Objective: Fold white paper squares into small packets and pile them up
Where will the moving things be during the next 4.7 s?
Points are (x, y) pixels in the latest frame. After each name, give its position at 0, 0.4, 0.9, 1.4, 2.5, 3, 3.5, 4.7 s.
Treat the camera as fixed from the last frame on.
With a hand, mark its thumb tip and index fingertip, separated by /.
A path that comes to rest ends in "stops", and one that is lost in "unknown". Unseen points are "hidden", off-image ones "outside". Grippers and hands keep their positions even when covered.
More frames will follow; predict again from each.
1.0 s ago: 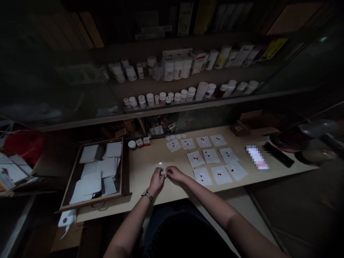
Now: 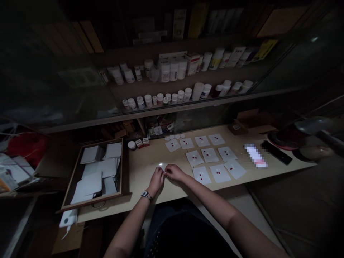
small folded white paper packet: (164, 173) (165, 174) (165, 173) (163, 169) (165, 170) (190, 138) (189, 135) (187, 135)
left hand: (164, 173)/(165, 175) (165, 175)/(166, 177) (165, 175)/(166, 176) (166, 171)/(163, 168) (166, 170)/(162, 169) unknown
right hand: (165, 174)/(165, 174) (166, 176)/(166, 177) (168, 174)/(166, 175) (167, 172)/(166, 172) (166, 170)/(168, 168) (189, 138)/(188, 138) (190, 136)/(190, 135) (202, 190)/(199, 180)

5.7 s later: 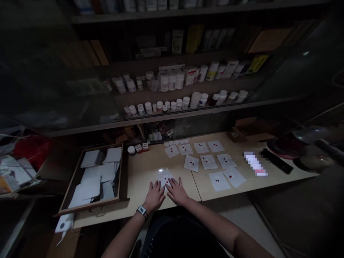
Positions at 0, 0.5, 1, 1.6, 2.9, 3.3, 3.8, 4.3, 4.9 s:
left hand: (165, 196)/(165, 186) (165, 193)/(165, 187) (165, 194)/(166, 186) (165, 194)/(166, 187) (167, 192)/(166, 185) (163, 187)/(164, 186) (161, 179)/(163, 176) (163, 182)/(166, 176) (169, 188)/(168, 179)
right hand: (166, 193)/(164, 184) (169, 190)/(166, 183) (164, 183)/(162, 177) (170, 180)/(166, 176) (172, 186)/(168, 182) (170, 188)/(168, 182) (170, 178)/(170, 180) (170, 177)/(170, 178) (169, 184)/(166, 178)

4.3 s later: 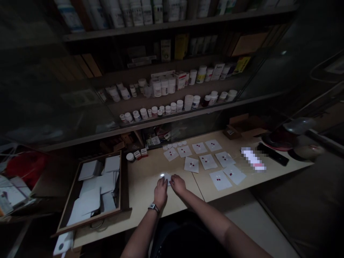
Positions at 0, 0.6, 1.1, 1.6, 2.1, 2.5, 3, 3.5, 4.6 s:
white paper square with red pills: (168, 179) (167, 180) (168, 180) (168, 183) stops
left hand: (165, 187)/(168, 181) (171, 192)/(170, 183) (170, 193)/(170, 183) (167, 192)/(167, 182) (167, 196)/(169, 186) (168, 196)/(170, 195) (167, 197)/(169, 196) (165, 188)/(167, 190) (164, 189)/(166, 184)
right hand: (171, 181)/(171, 182) (171, 189)/(167, 183) (175, 195)/(173, 184) (173, 199)/(172, 191) (173, 195)/(169, 187) (175, 194)/(170, 189) (176, 193)/(171, 190) (171, 188)/(171, 188) (171, 187)/(171, 188)

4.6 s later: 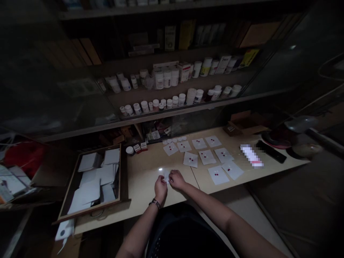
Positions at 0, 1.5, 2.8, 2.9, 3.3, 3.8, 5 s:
left hand: (163, 182)/(165, 178) (165, 188)/(168, 180) (165, 181)/(168, 181) (165, 181)/(167, 181) (166, 183)/(167, 182) (166, 184)/(168, 178) (168, 185)/(170, 184)
right hand: (170, 180)/(170, 181) (170, 178)/(169, 176) (166, 175)/(165, 176) (166, 176)/(165, 178) (168, 180)/(167, 182) (168, 182)/(167, 182) (172, 181)/(171, 180)

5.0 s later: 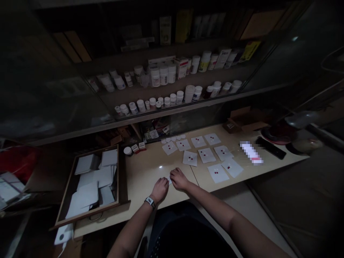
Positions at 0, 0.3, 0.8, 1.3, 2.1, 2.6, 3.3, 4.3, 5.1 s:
left hand: (167, 185)/(169, 183) (167, 185)/(170, 183) (168, 185)/(170, 183) (167, 185)/(169, 183) (167, 187)/(170, 182) (169, 187)/(170, 184) (167, 189)/(170, 181) (171, 192)/(172, 182) (172, 197)/(172, 185)
right hand: (171, 181)/(171, 180) (170, 177)/(169, 173) (171, 175)/(169, 174) (170, 176)/(169, 177) (169, 177)/(168, 177) (170, 176)/(169, 178) (172, 183)/(170, 183) stops

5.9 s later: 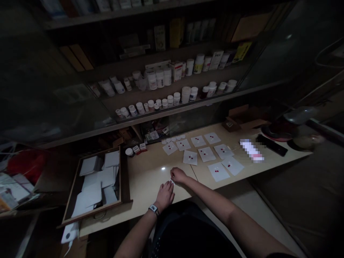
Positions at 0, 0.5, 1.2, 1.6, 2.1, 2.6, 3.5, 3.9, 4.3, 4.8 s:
left hand: (174, 194)/(174, 184) (174, 195)/(174, 184) (173, 194)/(174, 184) (174, 194)/(175, 185) (170, 194)/(174, 185) (170, 194)/(175, 186) (169, 197)/(173, 187) (169, 192)/(171, 184) (168, 187)/(170, 181) (166, 182)/(170, 178)
right hand: (173, 178)/(172, 177) (173, 177)/(171, 177) (173, 180)/(170, 179) (172, 181)/(171, 182) (172, 184)/(171, 184) (172, 188)/(169, 184) (175, 187)/(171, 184) (178, 190)/(170, 185) (174, 188)/(170, 185) (173, 179)/(171, 177)

